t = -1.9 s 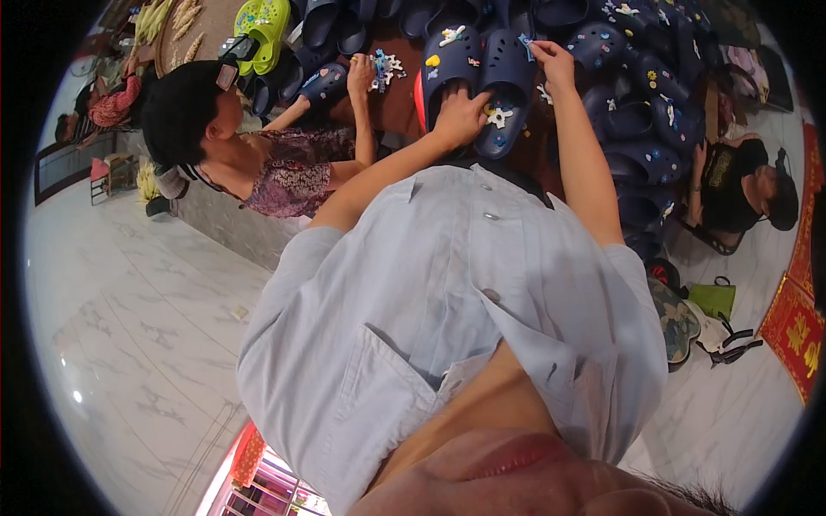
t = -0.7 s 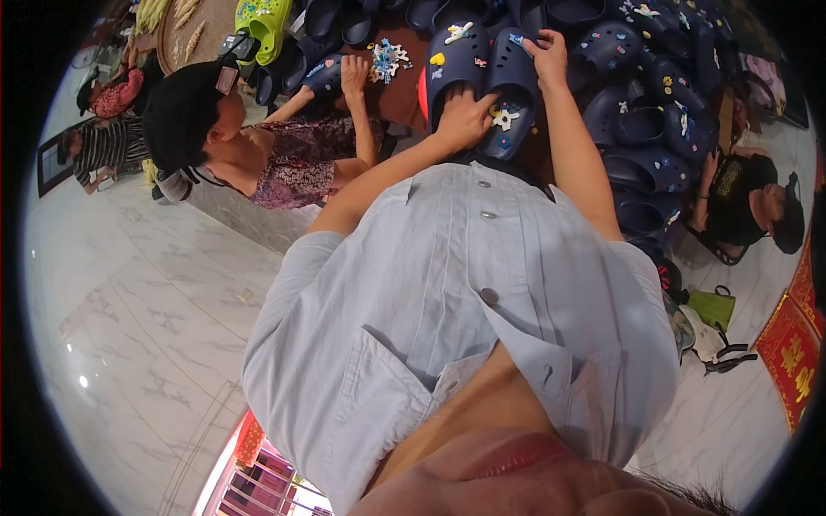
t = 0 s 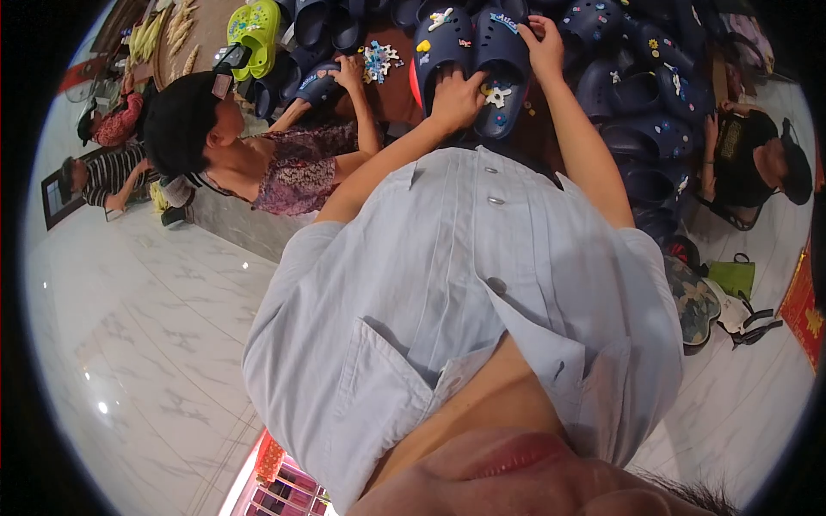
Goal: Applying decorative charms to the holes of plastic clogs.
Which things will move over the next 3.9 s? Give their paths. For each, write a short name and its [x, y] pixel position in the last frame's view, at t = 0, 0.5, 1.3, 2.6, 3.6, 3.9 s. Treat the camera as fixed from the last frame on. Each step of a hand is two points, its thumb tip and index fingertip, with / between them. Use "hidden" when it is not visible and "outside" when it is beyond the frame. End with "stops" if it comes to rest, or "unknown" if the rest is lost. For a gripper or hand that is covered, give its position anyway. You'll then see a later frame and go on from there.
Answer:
round yellow charm: hidden [491, 97] [507, 72] [523, 48] stops
right hand: [517, 29]/[528, 22] [499, 96]/[496, 90] [515, 76]/[513, 68] [532, 65]/[525, 47] [521, 58]/[518, 56] [529, 52]/[527, 51]

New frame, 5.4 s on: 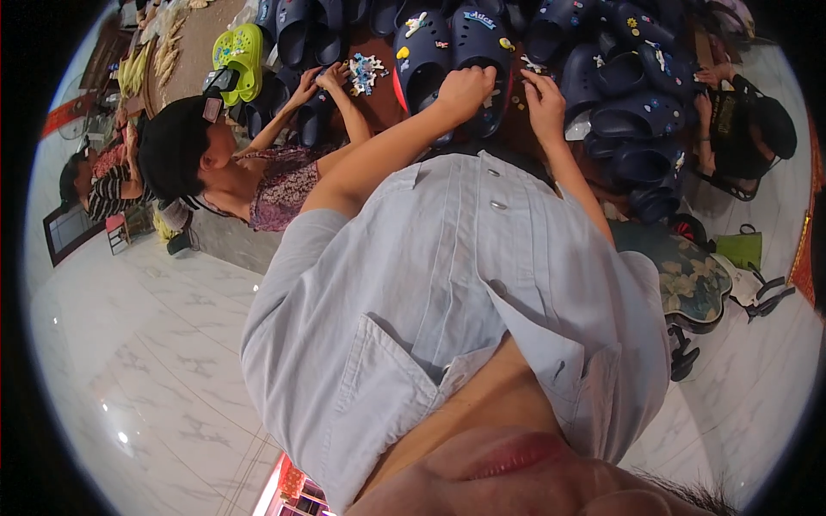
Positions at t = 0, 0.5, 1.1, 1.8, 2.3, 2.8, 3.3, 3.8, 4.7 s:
small round blue charm: hidden [476, 80] [487, 41] hidden hidden [463, 36] stops
left hand: [479, 91]/[482, 79] [471, 81]/[466, 74] [459, 72]/[455, 67] [471, 71]/[474, 54] [471, 72]/[476, 55] [467, 72]/[472, 52] [449, 96]/[455, 86] [447, 119]/[454, 109] [453, 104]/[465, 85]
right hand: [529, 85]/[525, 73] [491, 93]/[485, 76] [494, 47]/[494, 41] [479, 37]/[477, 33] [485, 43]/[476, 39] [502, 41]/[489, 36] [525, 99]/[517, 92] [479, 117]/[474, 111] [528, 67]/[531, 63]

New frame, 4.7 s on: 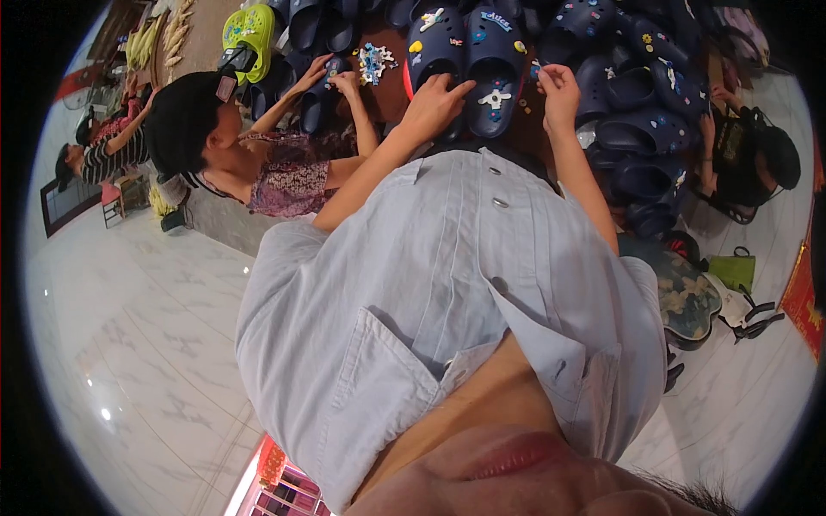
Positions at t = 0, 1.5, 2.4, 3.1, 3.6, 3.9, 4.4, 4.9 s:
small blue and white charm: [536, 70] hidden [524, 59] [523, 59] [523, 58] [530, 64] hidden hidden
right hand: [539, 73]/[542, 69] [523, 69]/[513, 60] [530, 80]/[524, 57] [525, 73]/[516, 63] [527, 66]/[524, 63] [531, 74]/[527, 65] [501, 53]/[517, 56] [510, 54]/[514, 50]

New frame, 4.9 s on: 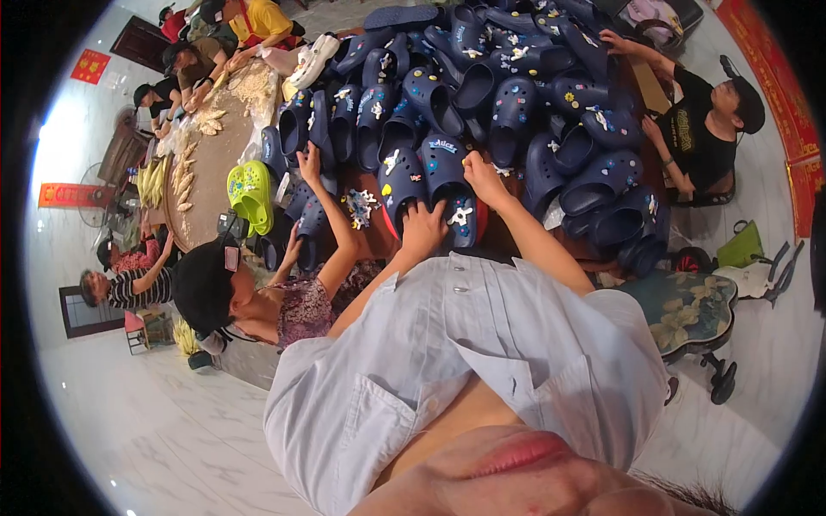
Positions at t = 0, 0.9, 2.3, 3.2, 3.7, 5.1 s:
navy clog with rocket and yellow charms: [403, 186] [402, 192] [612, 182] [592, 194] [592, 194] hidden
navy clog with lettering charm: [450, 187] [451, 184] [620, 165] [613, 170] [608, 167] hidden
left hand: [442, 223]/[442, 200] [422, 241]/[425, 225] [440, 294]/[446, 285] [453, 182]/[447, 160] [446, 182]/[443, 162] [429, 166]/[429, 146]
right hand: [465, 168]/[468, 163] [437, 224]/[426, 210] [630, 178]/[633, 181] [615, 177]/[627, 163] [637, 179]/[644, 173] [494, 336]/[492, 340]

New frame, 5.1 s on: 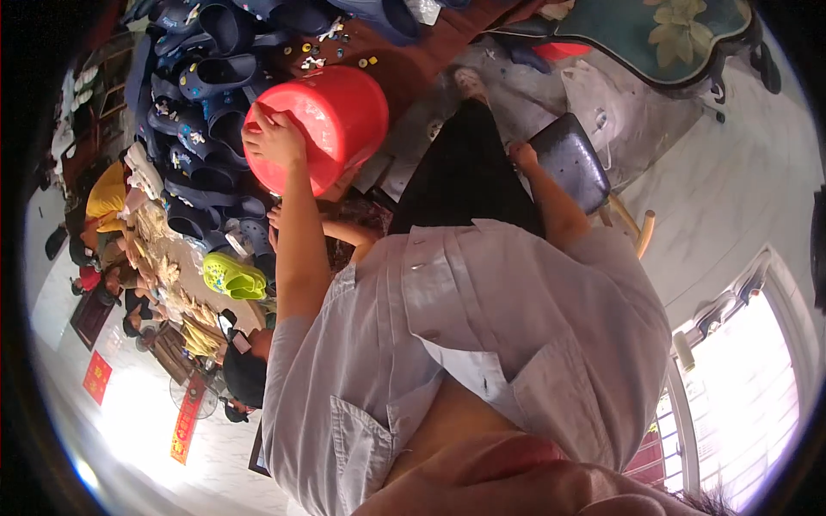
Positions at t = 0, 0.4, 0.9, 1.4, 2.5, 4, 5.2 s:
white and blue loose charms: hidden hidden hidden hidden hidden [471, 89] [459, 109]
left hand: [275, 114]/[254, 104] [265, 129]/[247, 116] [293, 135]/[271, 125] [477, 114]/[478, 103] [479, 106]/[478, 97] [442, 96]/[456, 87] [450, 98]/[460, 99]
right hand: [509, 151]/[512, 155] [518, 139]/[521, 136] [549, 138]/[553, 134] [552, 130]/[547, 124] [533, 84]/[537, 80] [478, 100]/[471, 96] [508, 67]/[503, 61]

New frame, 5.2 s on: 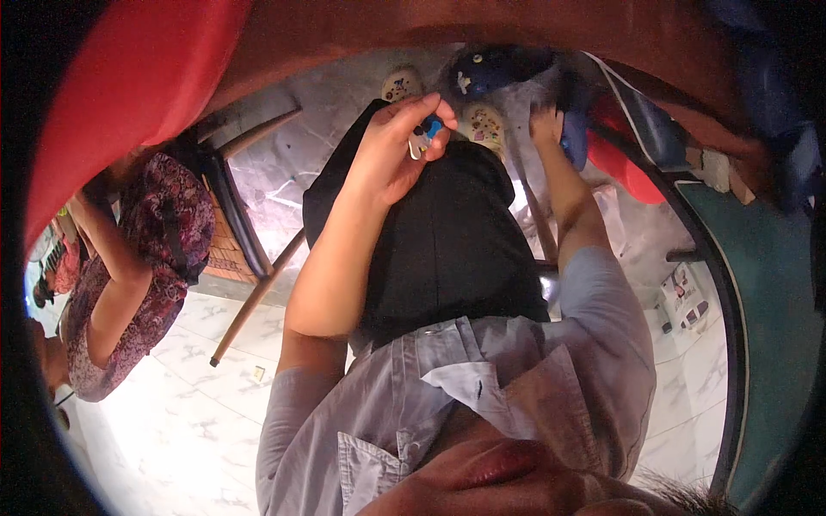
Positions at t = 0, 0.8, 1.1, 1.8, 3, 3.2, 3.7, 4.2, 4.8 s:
white and blue loose charms: [426, 134] [446, 134] [438, 155] [436, 125] [461, 125] [487, 113] [375, 248] [183, 338] [50, 256]
navy clog with white astronaut charm: [501, 68] [501, 68] [501, 68] hidden hidden hidden [551, 115] [615, 164] hidden
navy clog with lettering and round charms: [573, 123] [530, 106] [522, 123] [527, 124] [509, 121] [527, 131] [522, 165] [553, 265] hidden
left hand: [431, 98]/[446, 116] [462, 99]/[475, 109] [458, 117]/[474, 122] [448, 89]/[459, 92] [485, 95]/[495, 99] [505, 88]/[510, 91] [392, 220]/[404, 213] [173, 309]/[183, 288] unknown
right hand: [537, 112]/[537, 100] [537, 108]/[542, 98] [541, 70]/[549, 60] [542, 61]/[547, 55] [514, 95]/[524, 73] [533, 118]/[546, 99] [546, 135]/[554, 134] [605, 204]/[601, 189] unknown

